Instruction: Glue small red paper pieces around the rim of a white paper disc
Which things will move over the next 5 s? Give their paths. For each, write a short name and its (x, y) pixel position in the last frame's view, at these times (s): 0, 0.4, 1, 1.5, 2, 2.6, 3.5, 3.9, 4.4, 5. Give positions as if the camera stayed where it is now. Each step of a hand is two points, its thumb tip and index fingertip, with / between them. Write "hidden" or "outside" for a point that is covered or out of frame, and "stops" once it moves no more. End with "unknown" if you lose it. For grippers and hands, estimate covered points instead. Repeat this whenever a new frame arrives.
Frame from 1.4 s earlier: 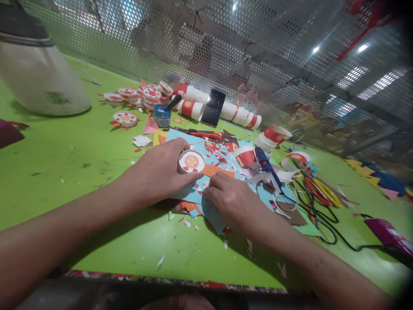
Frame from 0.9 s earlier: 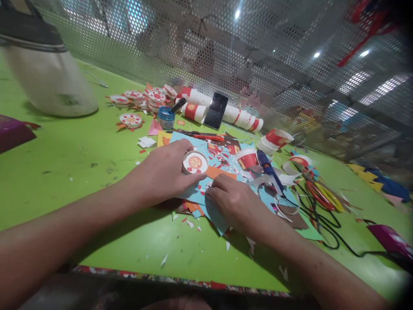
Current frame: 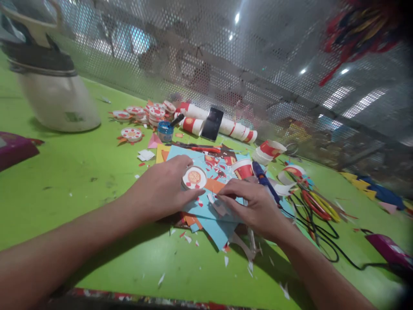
white paper disc with red and gold emblem: (194, 178) (202, 189) (204, 194) (205, 189) (216, 192) (218, 187) (215, 185) (218, 186) (217, 210) (217, 217)
small red paper piece: (215, 196) (215, 192) (215, 198) (229, 202) hidden hidden hidden hidden hidden (229, 196)
left hand: (201, 187)/(192, 173) (204, 198)/(197, 188) (205, 205)/(204, 190) (212, 201)/(212, 185) (226, 201)/(224, 188) (216, 192)/(224, 185) (212, 187)/(224, 185) (213, 186)/(227, 187) (216, 235)/(230, 197) (216, 242)/(234, 207)
right hand: (222, 194)/(218, 201) (217, 192)/(216, 198) (219, 194)/(218, 202) (234, 202)/(236, 209) (232, 199)/(229, 205) (230, 188)/(227, 195) (226, 189)/(218, 187) (237, 188)/(232, 193) (252, 191)/(248, 190) (233, 197)/(229, 205)

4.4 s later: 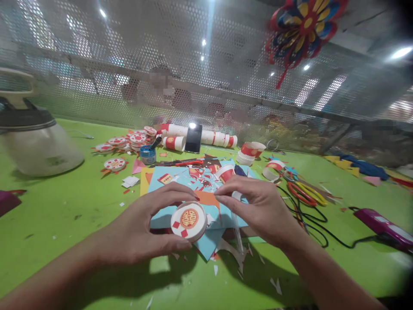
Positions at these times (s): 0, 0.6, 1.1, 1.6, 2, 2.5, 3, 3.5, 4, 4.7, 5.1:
white paper disc with red and gold emblem: (188, 221) (192, 228) (190, 227) (190, 230) (191, 231) (191, 232) (192, 227) stops
small red paper piece: hidden (202, 205) (202, 238) (199, 241) (199, 242) (198, 243) (199, 238) (198, 231) hidden hidden hidden
left hand: (189, 246)/(200, 207) (192, 253)/(206, 215) (194, 251)/(199, 215) (190, 252)/(194, 217) (191, 250)/(196, 220) (189, 250)/(199, 221) (192, 247)/(195, 215) (191, 237)/(194, 211) (190, 238)/(192, 218) (189, 237)/(191, 218) (188, 239)/(191, 221)
right hand: (219, 196)/(214, 197) (205, 206)/(202, 214) (207, 233)/(206, 247) (205, 235)/(202, 246) (209, 235)/(204, 245) (211, 240)/(198, 246) (206, 224)/(209, 233) (206, 229)/(207, 238) (203, 230)/(204, 238) (204, 230)/(199, 236) (205, 230)/(200, 237)

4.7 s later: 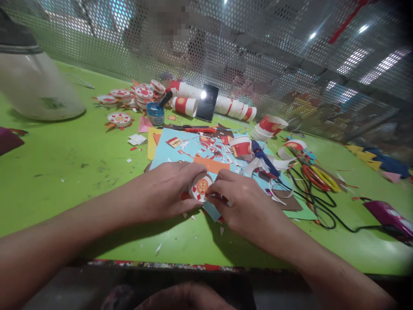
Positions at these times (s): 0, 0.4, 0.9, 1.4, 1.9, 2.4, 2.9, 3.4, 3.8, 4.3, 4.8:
white paper disc with red and gold emblem: (201, 187) (201, 189) (201, 187) (202, 182) (202, 181) (203, 180) (202, 180) (201, 173) (202, 167) (206, 171) (205, 189)
small red paper piece: hidden hidden (207, 195) (207, 192) (208, 190) (209, 188) (208, 187) (210, 179) (213, 172) (219, 169) (217, 186)
left hand: (199, 200)/(202, 182) (198, 201)/(202, 186) (200, 200)/(203, 179) (200, 193)/(204, 176) (199, 192)/(205, 176) (198, 192)/(205, 173) (200, 191)/(204, 174) (204, 186)/(203, 163) (206, 180)/(199, 156) (205, 189)/(205, 149) (216, 176)/(207, 180)
right hand: (214, 195)/(208, 200) (216, 195)/(210, 201) (221, 188)/(215, 196) (207, 191)/(219, 202) (209, 189)/(217, 203) (207, 189)/(217, 200) (200, 191)/(215, 195) (211, 187)/(216, 188) (210, 179)/(209, 187) (219, 174)/(208, 175) (214, 184)/(202, 189)

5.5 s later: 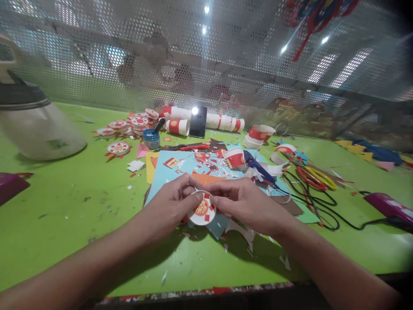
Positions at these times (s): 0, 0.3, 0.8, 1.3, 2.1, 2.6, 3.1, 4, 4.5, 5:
left hand: (209, 192)/(204, 195) (209, 193)/(203, 198) (208, 194)/(204, 197) (209, 197)/(202, 201) (206, 196)/(201, 201) (205, 196)/(203, 202) (207, 198)/(203, 203) (206, 202)/(202, 201) (206, 202)/(202, 201) (200, 207)/(204, 205)
right hand: (208, 203)/(199, 208) (210, 204)/(200, 211) (206, 206)/(200, 214) (203, 206)/(200, 216) (209, 204)/(203, 214) (205, 202)/(201, 210) (205, 202)/(203, 209) (204, 203)/(202, 208) (204, 203)/(204, 209) (201, 199)/(207, 210)

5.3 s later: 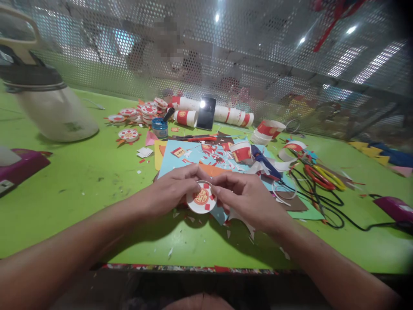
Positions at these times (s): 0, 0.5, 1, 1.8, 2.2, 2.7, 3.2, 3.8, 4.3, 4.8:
left hand: (200, 190)/(208, 189) (214, 188)/(209, 190) (215, 189)/(210, 191) (211, 193)/(210, 192) (213, 192)/(209, 192) (213, 192)/(210, 190) (211, 195)/(213, 190) (210, 193)/(210, 186) (200, 199)/(213, 182) (199, 196)/(206, 181)
right hand: (211, 189)/(208, 194) (211, 193)/(207, 197) (207, 190)/(208, 198) (212, 192)/(209, 195) (211, 192)/(209, 195) (210, 192)/(210, 195) (208, 189)/(208, 196) (211, 190)/(210, 192) (212, 189)/(211, 196) (230, 166)/(228, 171)

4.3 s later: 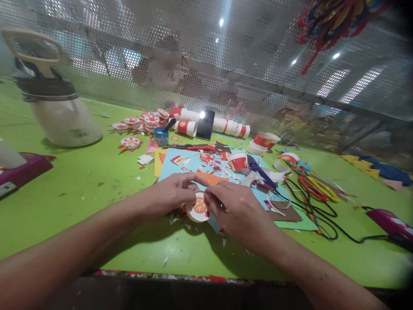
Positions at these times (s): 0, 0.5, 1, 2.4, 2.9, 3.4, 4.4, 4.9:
white paper disc with red and gold emblem: (199, 207) (198, 202) (200, 200) (205, 188) (194, 177) (192, 175) (196, 181) (197, 183)
small red paper piece: hidden (208, 199) hidden (215, 188) (204, 178) (200, 178) (204, 185) (204, 187)
blue hot glue gun: (257, 168) (257, 168) (257, 168) (257, 168) (257, 168) (257, 168) (267, 163) (290, 151)
left hand: (197, 205)/(211, 189) (197, 202)/(203, 188) (203, 199)/(209, 193) (209, 183)/(212, 178) (195, 175)/(195, 166) (196, 174)/(196, 165) (201, 179)/(203, 177) (200, 180)/(202, 176)
right hand: (210, 196)/(208, 203) (227, 174)/(225, 179) (213, 200)/(206, 205) (213, 180)/(212, 180) (243, 160)/(244, 168) (274, 180)/(270, 182) (265, 174)/(263, 166) (280, 162)/(278, 160)

